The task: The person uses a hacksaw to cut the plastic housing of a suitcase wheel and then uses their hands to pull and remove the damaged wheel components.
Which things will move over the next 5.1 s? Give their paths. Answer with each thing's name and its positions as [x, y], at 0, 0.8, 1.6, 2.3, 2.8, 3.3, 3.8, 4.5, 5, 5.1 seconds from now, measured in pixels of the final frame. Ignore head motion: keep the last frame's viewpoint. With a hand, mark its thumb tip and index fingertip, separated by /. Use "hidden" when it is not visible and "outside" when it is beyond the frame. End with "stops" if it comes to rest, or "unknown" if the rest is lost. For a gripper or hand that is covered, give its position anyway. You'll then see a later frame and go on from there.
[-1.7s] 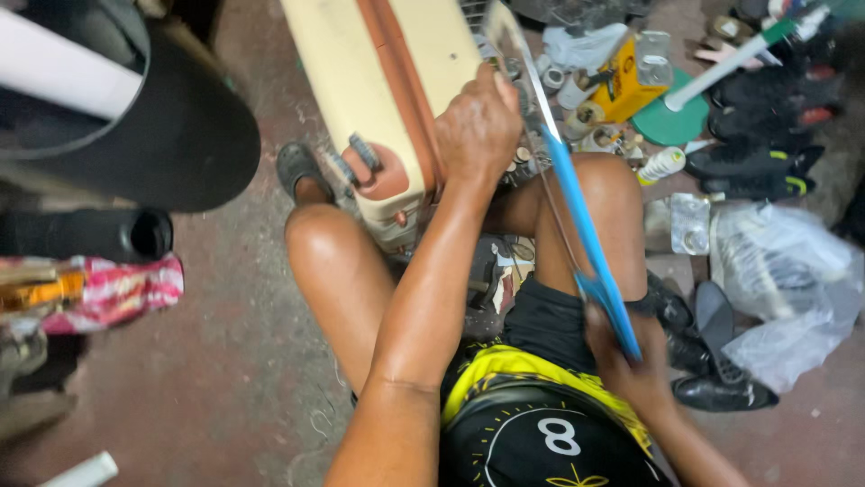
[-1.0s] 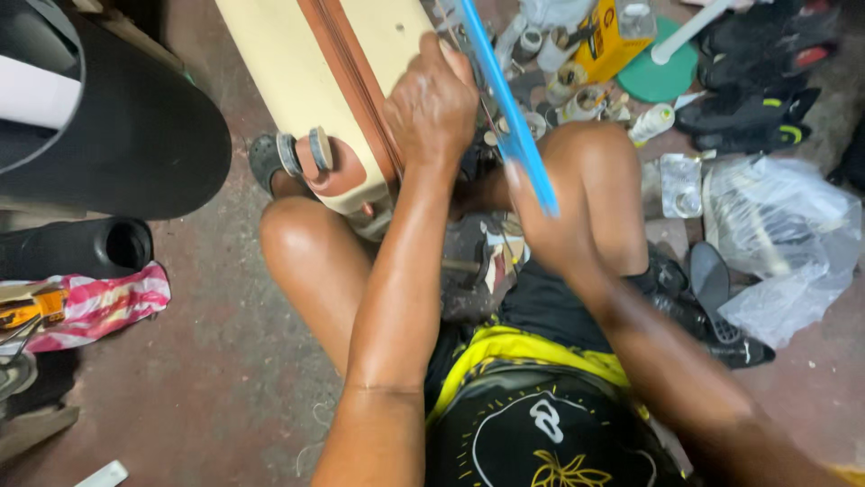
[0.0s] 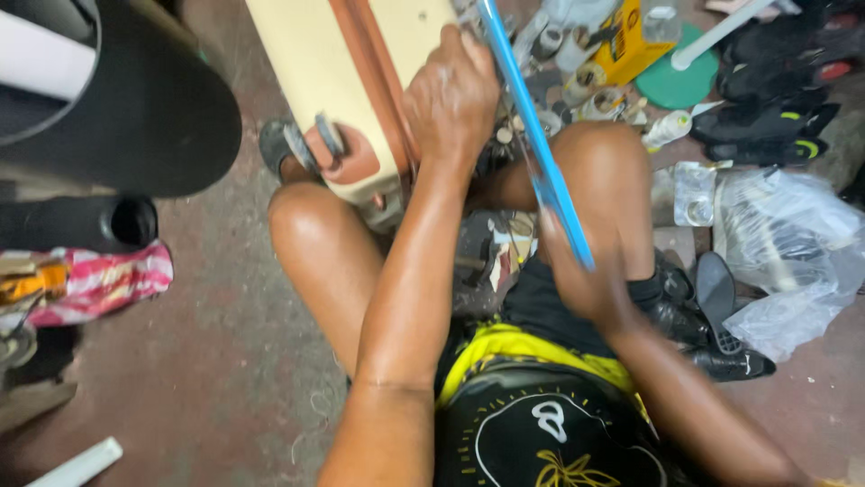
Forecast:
blue hacksaw: [527, 129] [508, 58] [565, 169] [518, 47] [522, 52] [486, 64] [496, 53] [547, 172] [559, 159] [515, 97]
cream suitcase with brown trim: [354, 70] [352, 71] [360, 68] [352, 77] [350, 73] [334, 77] [340, 71] [348, 68] [351, 68] [342, 65]
left hand: [468, 24]/[457, 31] [473, 22]/[459, 31] [465, 19]/[454, 34] [469, 26]/[458, 33] [472, 19]/[459, 39] [455, 35]/[443, 36] [459, 34]/[446, 38] [453, 35]/[438, 33] [462, 32]/[444, 18] [463, 27]/[446, 18]
right hand: [551, 212]/[549, 220] [554, 189]/[556, 202] [591, 272]/[588, 297] [540, 165]/[537, 182] [534, 175]/[538, 198] [515, 148]/[523, 170] [522, 160]/[525, 181] [588, 282]/[592, 300] [602, 293]/[603, 313] [574, 236]/[569, 249]

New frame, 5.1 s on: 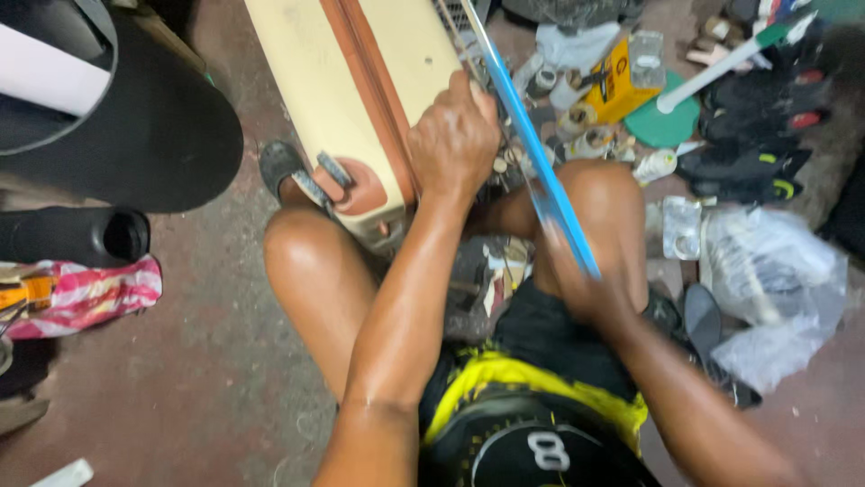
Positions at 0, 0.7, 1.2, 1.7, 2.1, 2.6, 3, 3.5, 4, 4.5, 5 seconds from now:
blue hacksaw: [519, 129] [529, 135] [526, 121] [527, 138] [535, 85] [521, 87] [514, 95] [524, 89] [530, 63] [538, 56] [524, 69]
cream suitcase with brown trim: [358, 84] [374, 83] [362, 90] [361, 91] [371, 103] [360, 104] [365, 104] [378, 103] [373, 80] [380, 78] [364, 84]
left hand: [476, 60]/[461, 51] [475, 63]/[464, 58] [472, 58]/[456, 57] [475, 58]/[462, 59] [487, 54]/[473, 70] [481, 52]/[466, 67] [475, 60]/[460, 69] [484, 59]/[469, 62] [483, 55]/[471, 58] [486, 56]/[470, 43] [488, 46]/[477, 57]
right hand: [568, 266]/[563, 278] [550, 226]/[548, 239] [545, 217]/[546, 236] [549, 234]/[548, 242] [541, 206]/[544, 215] [529, 160]/[533, 185] [529, 185]/[531, 193] [528, 172]/[529, 194] [536, 172]/[540, 193] [532, 149]/[536, 178] [539, 190]/[538, 201]

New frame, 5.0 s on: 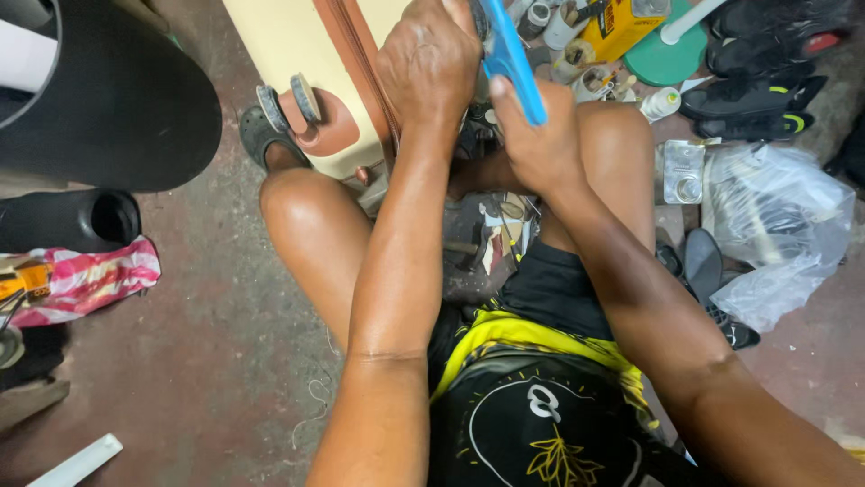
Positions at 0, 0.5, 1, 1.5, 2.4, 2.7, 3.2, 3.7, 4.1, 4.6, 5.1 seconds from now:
blue hacksaw: [497, 24] [501, 32] [503, 33] [513, 51] outside [552, 140] [548, 104] [524, 86] [549, 100] [552, 116] [554, 106]
cream suitcase with brown trim: [331, 57] [330, 67] [339, 70] [345, 77] [339, 22] [354, 52] [337, 56] [327, 55] [333, 45] [342, 66] [345, 53]
left hand: [456, 3]/[447, 16] outside/[444, 23] [452, 3]/[444, 35] [461, 3]/[450, 37] outside/[444, 3] [458, 5]/[443, 3] outside outside outside outside outside
right hand: [524, 152]/[524, 164] [537, 168]/[538, 186] [516, 132]/[521, 148] [533, 143]/[539, 171] [537, 142]/[546, 165] [577, 243]/[574, 261] [582, 228]/[577, 228] [567, 205]/[566, 219] [589, 231]/[583, 241] [586, 236]/[583, 253] [588, 229]/[587, 243]

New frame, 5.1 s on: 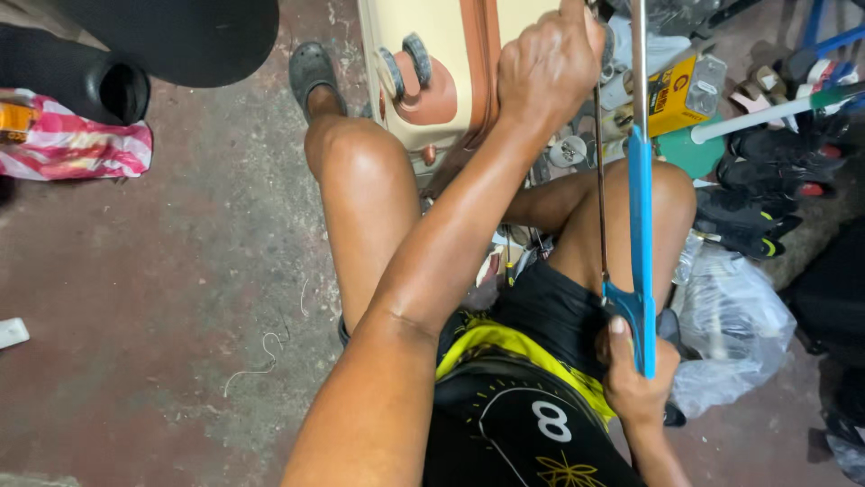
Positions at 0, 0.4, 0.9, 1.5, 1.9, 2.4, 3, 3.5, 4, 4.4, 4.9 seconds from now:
blue hacksaw: [627, 183] [620, 160] [613, 171] [622, 184] [622, 193] [613, 206] [621, 175] [613, 164] [614, 149] [616, 202] [622, 198]
left hand: [580, 30]/[566, 22] [582, 27]/[564, 24] [579, 29]/[562, 21] [581, 27]/[563, 38] [587, 38]/[567, 36] [580, 39]/[563, 36] [586, 43]/[565, 55] [580, 49]/[565, 48] [585, 41]/[566, 49] [588, 46]/[569, 54] [579, 45]/[558, 50]
right hand: [616, 303]/[607, 316] [612, 268]/[606, 288] [610, 274]/[607, 266] [612, 296]/[604, 304] [609, 310]/[598, 307] [604, 314]/[591, 323] [609, 268]/[597, 270] [605, 263]/[596, 274] [605, 235]/[593, 250] [606, 319]/[596, 339] [614, 294]/[600, 303]

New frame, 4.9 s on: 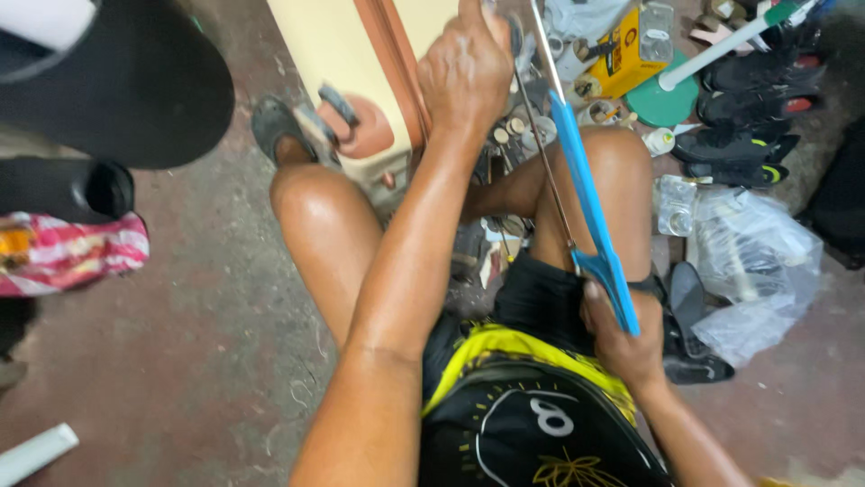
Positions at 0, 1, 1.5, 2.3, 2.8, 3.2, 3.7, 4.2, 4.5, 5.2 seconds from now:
blue hacksaw: [568, 156] [592, 47] [604, 184] hidden hidden hidden hidden hidden hidden hidden
cream suitcase with brown trim: [376, 61] [375, 28] [388, 20] outside outside outside outside outside outside outside
left hand: [488, 16]/[472, 26] [480, 19]/[465, 33] [465, 24]/[450, 45] outside outside/[526, 11] outside/[521, 23] outside/[512, 27] outside/[507, 29] [534, 5]/[500, 43] [556, 8]/[503, 53]
right hand: [583, 252]/[575, 263] [581, 127]/[565, 142] [618, 243]/[624, 259] [554, 334]/[552, 332] [548, 349]/[546, 349] [551, 350]/[551, 351] [575, 328]/[575, 330] [507, 124]/[531, 54] [497, 122]/[514, 70] [493, 122]/[511, 88]

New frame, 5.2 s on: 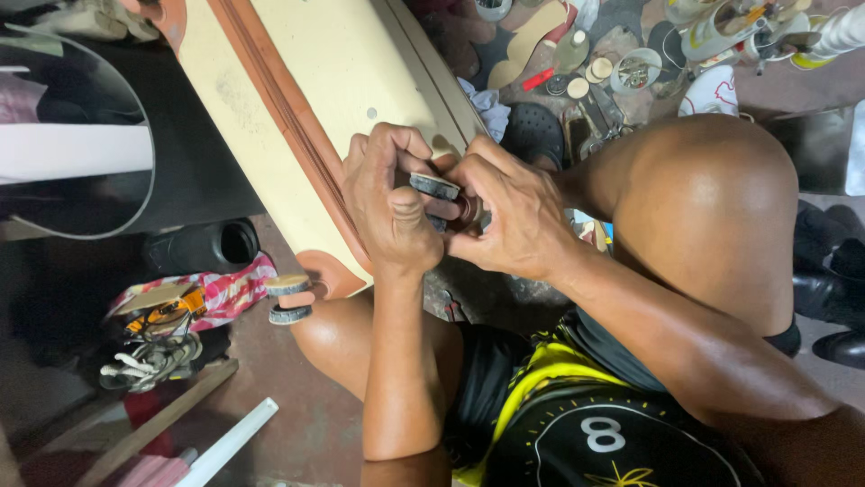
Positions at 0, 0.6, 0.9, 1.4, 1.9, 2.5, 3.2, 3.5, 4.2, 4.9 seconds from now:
blue hacksaw: hidden hidden hidden hidden hidden hidden [596, 231] [594, 223] [685, 273] [487, 215]
cream suitcase with brown trim: [314, 133] [299, 145] [300, 144] [300, 152] [295, 160] [287, 174] [392, 143] [360, 138] [280, 187] [263, 193]
left hand: [397, 207]/[423, 152] [372, 186]/[407, 153] [373, 162]/[411, 155] [385, 181]/[380, 177] [397, 192]/[393, 179] [377, 196]/[388, 191] [321, 237]/[326, 226] [319, 222]/[327, 217] [349, 198]/[365, 191] [340, 196]/[353, 193]
right hand: [442, 228]/[454, 182] [446, 195]/[455, 187] [446, 197]/[451, 180] [432, 198]/[445, 177] [432, 189]/[456, 187] [722, 181]/[731, 183] [633, 300]/[642, 295] [640, 301]/[654, 285] [701, 296]/[698, 277] [602, 379]/[611, 380]

